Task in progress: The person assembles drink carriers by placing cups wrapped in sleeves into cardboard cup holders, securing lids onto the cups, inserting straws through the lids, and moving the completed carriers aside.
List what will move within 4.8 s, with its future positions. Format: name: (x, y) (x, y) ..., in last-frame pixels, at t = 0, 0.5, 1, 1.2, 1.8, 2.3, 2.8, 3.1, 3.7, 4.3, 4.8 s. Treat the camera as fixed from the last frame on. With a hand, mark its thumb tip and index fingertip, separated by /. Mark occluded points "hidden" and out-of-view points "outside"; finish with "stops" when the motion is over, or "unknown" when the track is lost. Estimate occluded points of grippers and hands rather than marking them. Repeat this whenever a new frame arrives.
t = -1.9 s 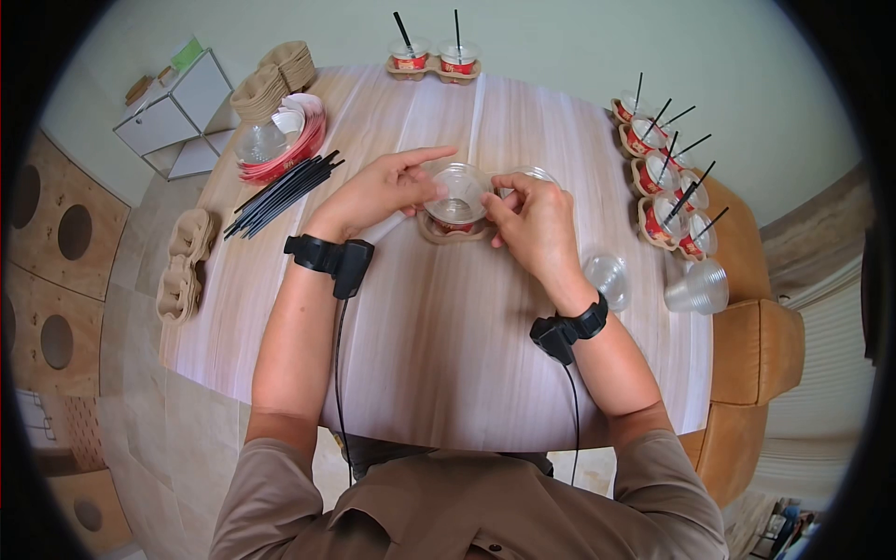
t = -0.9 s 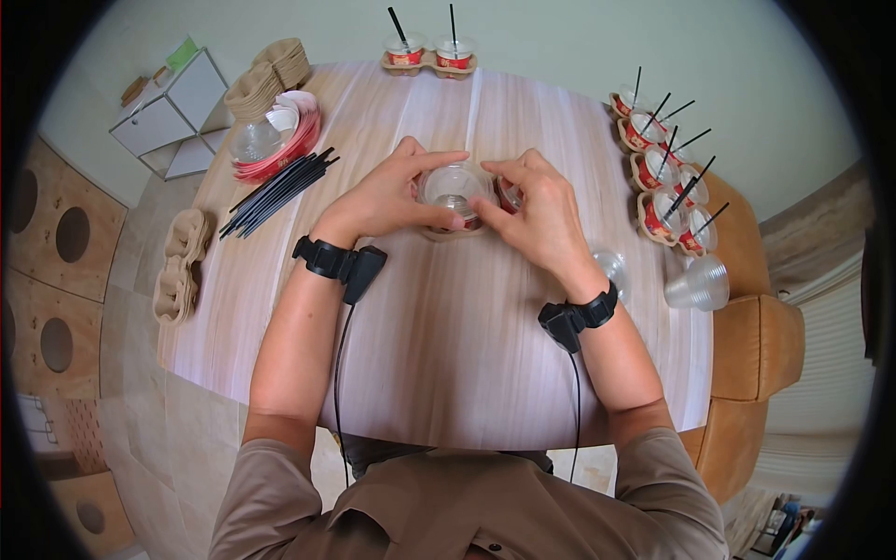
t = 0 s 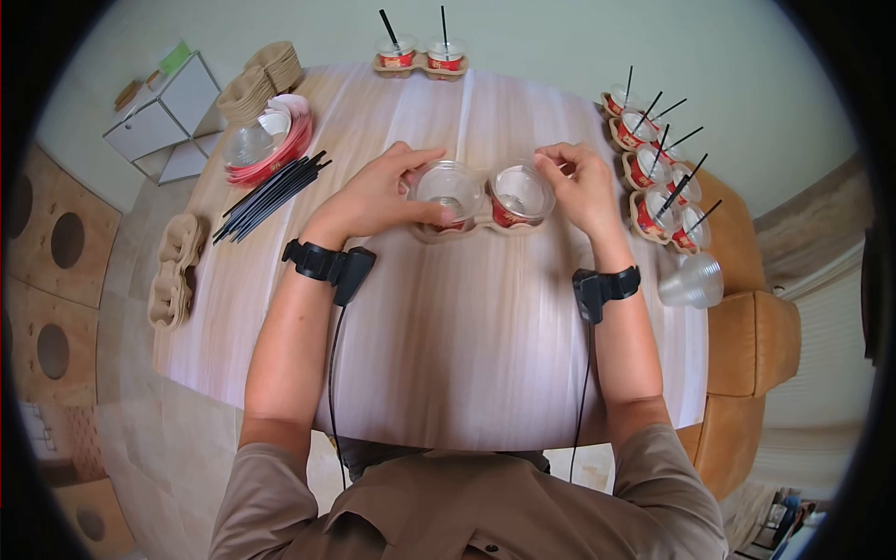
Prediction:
black straw: hidden hidden hidden hidden hidden hidden (463, 152) (478, 160) (503, 164) (507, 191) (506, 194)
left hand: (447, 221)/(447, 155) (442, 217)/(438, 155) (280, 184)/(276, 182) (286, 196)/(283, 192) (294, 198)/(290, 192) (301, 178)/(294, 175) (443, 127)/(450, 121) (469, 144)/(474, 141) (505, 156)/(488, 155) (510, 181)/(499, 185) (512, 190)/(501, 191)
right hand: (539, 160)/(540, 156) (531, 172)/(530, 176) (523, 174)/(526, 180) (523, 175)/(525, 181) (523, 174)/(526, 180) (522, 178)/(529, 182) (516, 196)/(530, 211) (518, 191)/(533, 212) (516, 191)/(528, 211) stops

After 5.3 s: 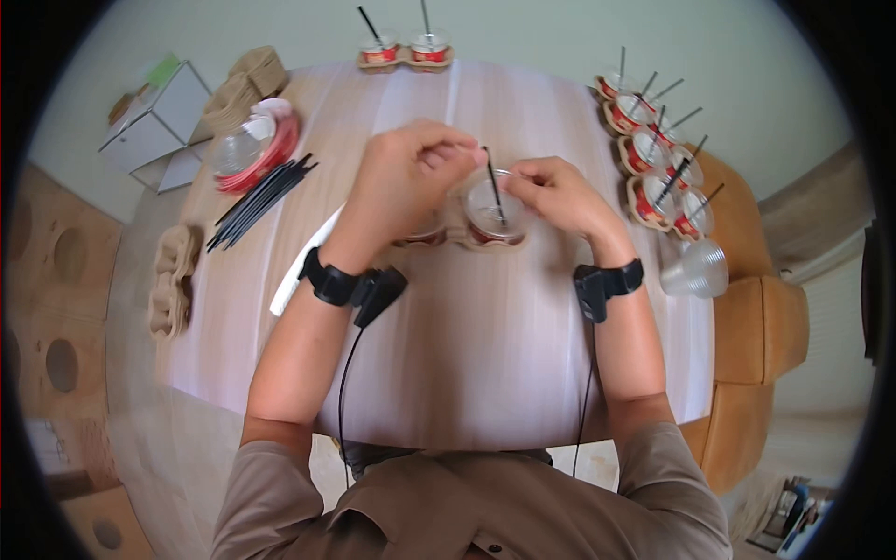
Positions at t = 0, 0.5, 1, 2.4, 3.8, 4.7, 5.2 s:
black straw: hidden hidden hidden (305, 129) (392, 180) (402, 189) (402, 187)
left hand: (468, 157)/(463, 150) (278, 190)/(277, 188) (281, 198)/(276, 190) (287, 112)/(291, 113) (387, 170)/(378, 172) (396, 185)/(389, 182) (401, 186)/(400, 175)

